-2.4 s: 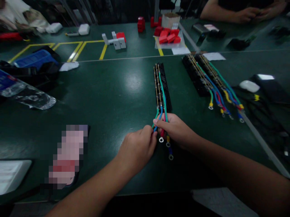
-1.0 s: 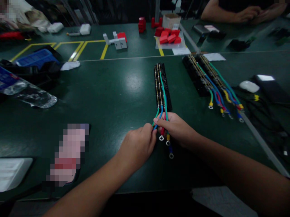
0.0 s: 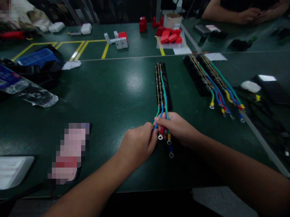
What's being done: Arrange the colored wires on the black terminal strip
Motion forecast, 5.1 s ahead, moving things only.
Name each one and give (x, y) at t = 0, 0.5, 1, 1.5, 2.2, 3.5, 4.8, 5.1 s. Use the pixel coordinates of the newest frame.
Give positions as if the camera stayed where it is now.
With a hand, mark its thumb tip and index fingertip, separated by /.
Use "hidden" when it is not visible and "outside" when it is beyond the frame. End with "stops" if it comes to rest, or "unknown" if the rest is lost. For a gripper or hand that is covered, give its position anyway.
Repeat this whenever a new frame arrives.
left hand: (156, 132)/(152, 134) (156, 131)/(153, 134) (156, 131)/(152, 134) (156, 130)/(152, 134) (156, 130)/(153, 135) (158, 124)/(161, 129) (158, 121)/(161, 127) (158, 121)/(161, 127)
right hand: (153, 119)/(156, 126) (154, 119)/(157, 125) (154, 120)/(157, 125) (153, 121)/(157, 126) (154, 119)/(159, 125) (154, 115)/(159, 124) (154, 113)/(161, 121) (155, 113)/(160, 122)

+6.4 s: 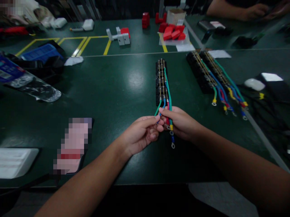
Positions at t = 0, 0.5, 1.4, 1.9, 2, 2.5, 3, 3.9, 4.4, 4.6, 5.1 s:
left hand: (160, 118)/(164, 122) (162, 117)/(162, 124) (161, 119)/(164, 123) (162, 120)/(164, 124) (161, 120)/(164, 123) (163, 120)/(163, 125) (164, 121)/(162, 121) (163, 128)/(167, 121) (165, 128)/(167, 124) stops

